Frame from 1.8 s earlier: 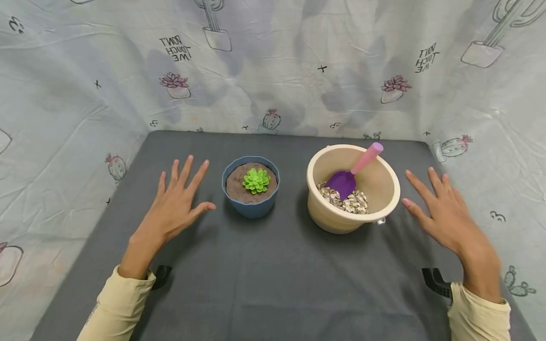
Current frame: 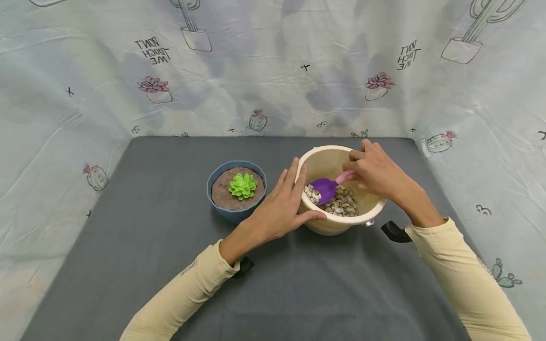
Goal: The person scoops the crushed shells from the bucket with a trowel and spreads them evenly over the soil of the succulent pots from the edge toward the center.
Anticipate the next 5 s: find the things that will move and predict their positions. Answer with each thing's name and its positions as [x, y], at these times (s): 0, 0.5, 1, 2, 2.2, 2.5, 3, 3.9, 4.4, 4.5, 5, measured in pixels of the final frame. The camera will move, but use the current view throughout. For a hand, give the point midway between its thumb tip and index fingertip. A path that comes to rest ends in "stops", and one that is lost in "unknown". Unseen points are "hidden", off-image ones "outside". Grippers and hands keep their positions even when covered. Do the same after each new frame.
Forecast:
purple trowel with pink handle: [334, 184] [345, 179] [364, 172] [310, 164] [289, 166] [267, 170] [248, 170] [251, 160] [307, 155] [328, 154] [366, 167]
left hand: [313, 191] [314, 189] [315, 187] [227, 179] [218, 184] [220, 188] [220, 189] [221, 192] [228, 204] [228, 202] [301, 183]
right hand: [345, 180] [360, 173] [383, 169] [328, 160] [306, 160] [283, 163] [263, 163] [271, 149] [325, 149] [348, 150] [384, 163]

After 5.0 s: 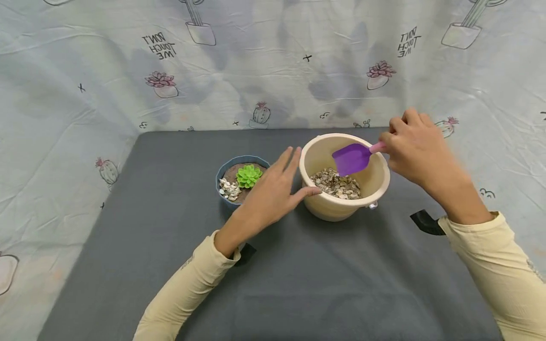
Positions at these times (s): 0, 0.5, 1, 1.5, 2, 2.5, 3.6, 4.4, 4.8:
purple trowel with pink handle: [368, 152] [355, 156] [344, 168] [346, 167] [354, 163] [365, 155] [270, 157] [248, 153] [249, 144]
left hand: [306, 169] [315, 175] [315, 177] [318, 177] [317, 176] [313, 177] [226, 184] stops
right hand: [385, 147] [366, 146] [354, 163] [359, 161] [371, 156] [383, 151] [284, 145] [261, 141] [269, 128]

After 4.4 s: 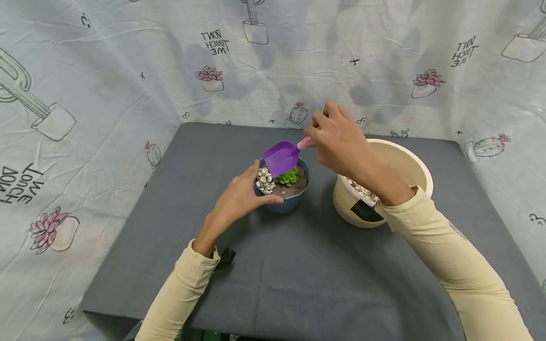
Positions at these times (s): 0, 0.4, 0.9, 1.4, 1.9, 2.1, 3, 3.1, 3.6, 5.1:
purple trowel with pink handle: [295, 149] [299, 139] [358, 131] [411, 151] [395, 167] [388, 169] [386, 177] [389, 174] [398, 171] [330, 157]
left hand: [267, 178] [267, 179] [274, 185] [335, 171] [355, 178] [355, 178] [356, 179] [356, 179] [355, 180] [270, 174]
right hand: [309, 138] [320, 125] [376, 121] [424, 143] [402, 153] [396, 161] [398, 169] [402, 166] [417, 162] [346, 148]

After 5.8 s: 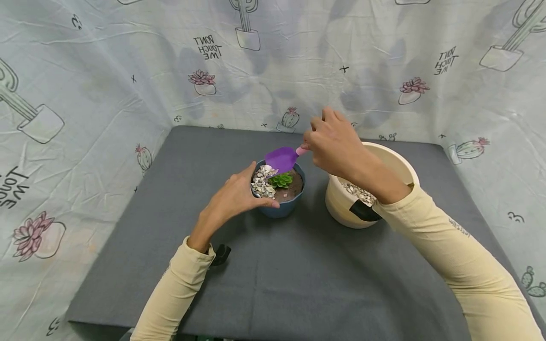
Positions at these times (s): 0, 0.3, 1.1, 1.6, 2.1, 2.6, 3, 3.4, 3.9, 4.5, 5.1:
purple trowel with pink handle: [294, 154] [293, 151] [346, 138] [384, 140] [397, 153] [380, 170] [376, 170] [373, 177] [378, 174] [391, 170] [378, 155]
left hand: [263, 181] [263, 181] [268, 195] [268, 181] [284, 179] [346, 181] [346, 182] [347, 183] [346, 182] [346, 181] [313, 171]
right hand: [306, 146] [304, 144] [363, 129] [407, 133] [415, 147] [389, 161] [386, 162] [383, 175] [392, 166] [412, 161] [399, 149]

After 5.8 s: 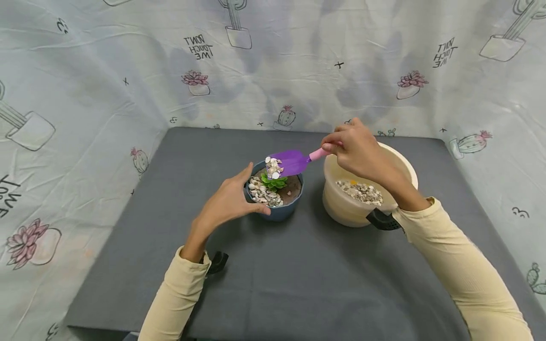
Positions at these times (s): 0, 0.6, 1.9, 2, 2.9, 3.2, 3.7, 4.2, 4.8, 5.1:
purple trowel with pink handle: [306, 159] [291, 156] [394, 151] [397, 155] [367, 175] [367, 178] [373, 172] [388, 171] [368, 158] [322, 163]
left hand: [257, 185] [257, 186] [271, 203] [272, 208] [342, 189] [343, 189] [343, 187] [342, 189] [297, 176] [266, 186]
right hand: [322, 147] [299, 144] [418, 142] [415, 146] [375, 168] [377, 174] [388, 161] [410, 159] [389, 148] [341, 150]

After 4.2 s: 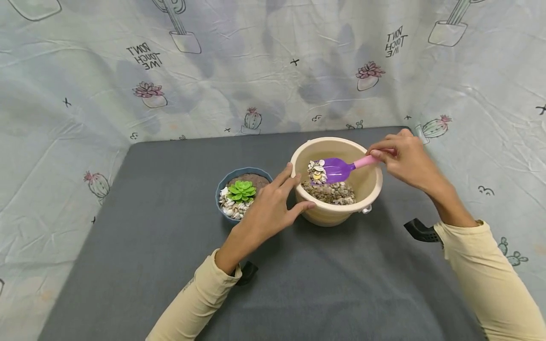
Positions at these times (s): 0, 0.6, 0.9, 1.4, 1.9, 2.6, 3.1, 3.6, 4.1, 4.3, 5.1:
purple trowel with pink handle: [351, 167] [327, 158] [282, 168] [256, 172] [258, 172] [291, 155] [355, 153] [333, 166] [331, 165] [330, 172] [338, 171]
left hand: [306, 191] [259, 184] [229, 196] [227, 197] [227, 197] [231, 201] [257, 188] [305, 191] stops
right hand: [370, 154] [346, 146] [300, 153] [265, 156] [267, 155] [311, 141] [368, 146] [339, 154] [337, 158] [339, 167] [354, 159]

